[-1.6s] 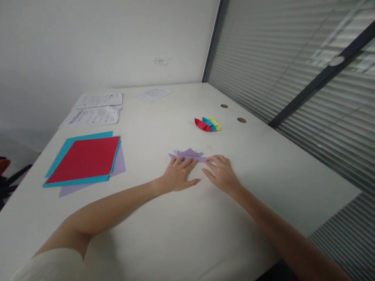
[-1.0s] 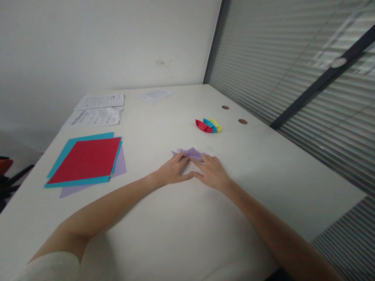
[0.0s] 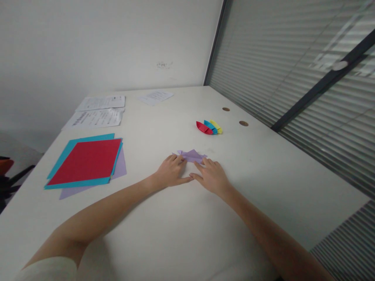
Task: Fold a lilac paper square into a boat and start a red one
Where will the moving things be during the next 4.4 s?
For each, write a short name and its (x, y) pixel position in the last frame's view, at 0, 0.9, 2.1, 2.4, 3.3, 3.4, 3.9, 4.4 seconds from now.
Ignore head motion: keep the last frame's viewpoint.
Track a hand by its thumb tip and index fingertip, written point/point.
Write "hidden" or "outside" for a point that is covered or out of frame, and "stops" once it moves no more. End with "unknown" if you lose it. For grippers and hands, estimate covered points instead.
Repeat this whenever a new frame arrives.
lilac folded paper boat: (192, 156) (192, 156) (192, 157) (190, 154) (182, 155) (182, 155) (183, 156) (192, 160)
left hand: (193, 179)/(188, 164) (189, 178)/(187, 165) (188, 176)/(185, 161) (190, 175)/(188, 160) (190, 178)/(192, 165) (190, 178)/(192, 165) (190, 178)/(195, 166) (184, 167)/(186, 163)
right hand: (191, 174)/(195, 163) (190, 173)/(195, 164) (202, 173)/(205, 167) (196, 177)/(199, 165) (197, 170)/(197, 158) (196, 171)/(196, 160) (200, 169)/(199, 166) (203, 169)/(200, 167)

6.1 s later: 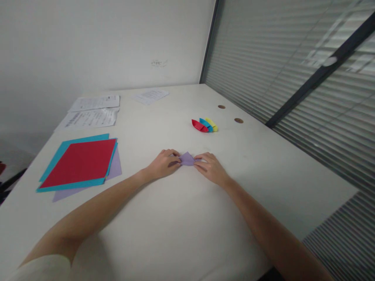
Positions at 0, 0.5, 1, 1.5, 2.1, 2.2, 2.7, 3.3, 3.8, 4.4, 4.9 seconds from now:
lilac folded paper boat: (187, 159) (187, 157) (187, 157) (187, 158) (186, 159) (185, 159) (186, 162) (186, 160) (187, 155) (179, 152) (180, 147)
left hand: (180, 165)/(181, 164) (180, 163)/(185, 160) (181, 162)/(183, 159) (181, 159)/(178, 160) (180, 159)/(179, 158) (180, 159)/(179, 158) (180, 162)/(180, 162) (181, 160)/(179, 159) (178, 151)/(175, 151) (179, 152)/(178, 155) (177, 145)/(176, 148)
right hand: (195, 166)/(193, 166) (193, 165)/(189, 161) (194, 162)/(190, 162) (194, 159)/(192, 161) (192, 157)/(194, 160) (192, 157)/(193, 159) (192, 162)/(191, 160) (191, 163)/(192, 163) (192, 159)/(193, 159) (181, 157)/(184, 159) (179, 154)/(184, 159)

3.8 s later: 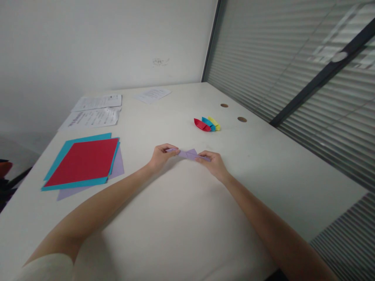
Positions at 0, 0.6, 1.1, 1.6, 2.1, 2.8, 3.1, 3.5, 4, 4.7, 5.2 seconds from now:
lilac folded paper boat: (189, 155) (182, 152) (182, 146) (183, 130) (184, 126) (183, 129) (182, 128) (180, 124) (179, 120) (174, 124) (174, 125)
left hand: (180, 151)/(177, 150) (182, 152)/(180, 155) (179, 144)/(179, 148) (175, 121)/(175, 124) (182, 126)/(177, 131) (178, 122)/(176, 126) (175, 121)/(174, 124) (182, 128)/(179, 133) (178, 122)/(176, 127) (186, 128)/(181, 131) (185, 127)/(181, 130)
right hand: (195, 158)/(196, 158) (183, 157)/(186, 159) (182, 153)/(187, 158) (185, 140)/(188, 145) (183, 136)/(189, 143) (184, 138)/(190, 144) (183, 137)/(191, 144) (185, 133)/(190, 134) (191, 124)/(192, 131) (188, 127)/(190, 134) (185, 129)/(183, 132)

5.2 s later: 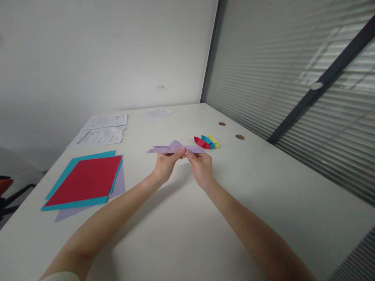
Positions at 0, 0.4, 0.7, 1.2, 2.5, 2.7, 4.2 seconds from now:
lilac folded paper boat: (176, 148) (183, 143) (185, 146) (187, 145) (182, 145) (180, 148) (172, 147)
left hand: (186, 150)/(183, 152) (178, 143)/(178, 147) (181, 146)/(181, 151) (181, 146)/(177, 150) (182, 148)/(180, 153) (185, 150)/(180, 155) (187, 154)/(187, 151)
right hand: (187, 151)/(185, 153) (193, 147)/(194, 153) (191, 149)/(193, 158) (189, 150)/(191, 158) (187, 151)/(191, 160) (185, 153)/(189, 162) (191, 157)/(190, 156)

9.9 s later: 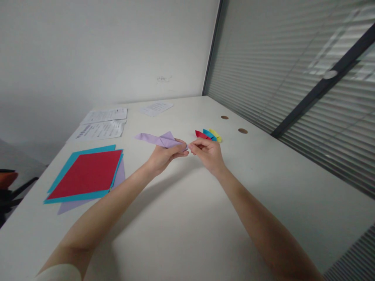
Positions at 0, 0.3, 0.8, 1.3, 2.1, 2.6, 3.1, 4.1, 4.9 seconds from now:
lilac folded paper boat: (166, 140) (166, 140) (164, 140) (167, 141) (170, 146) (177, 161) (173, 164) (171, 164) (174, 160)
left hand: (187, 145)/(185, 146) (188, 147)/(186, 147) (188, 146)/(185, 148) (191, 150)/(188, 150) (175, 135)/(176, 135) (192, 156)/(189, 160) (191, 153)/(189, 157) (189, 153)/(190, 158) (189, 147)/(190, 154)

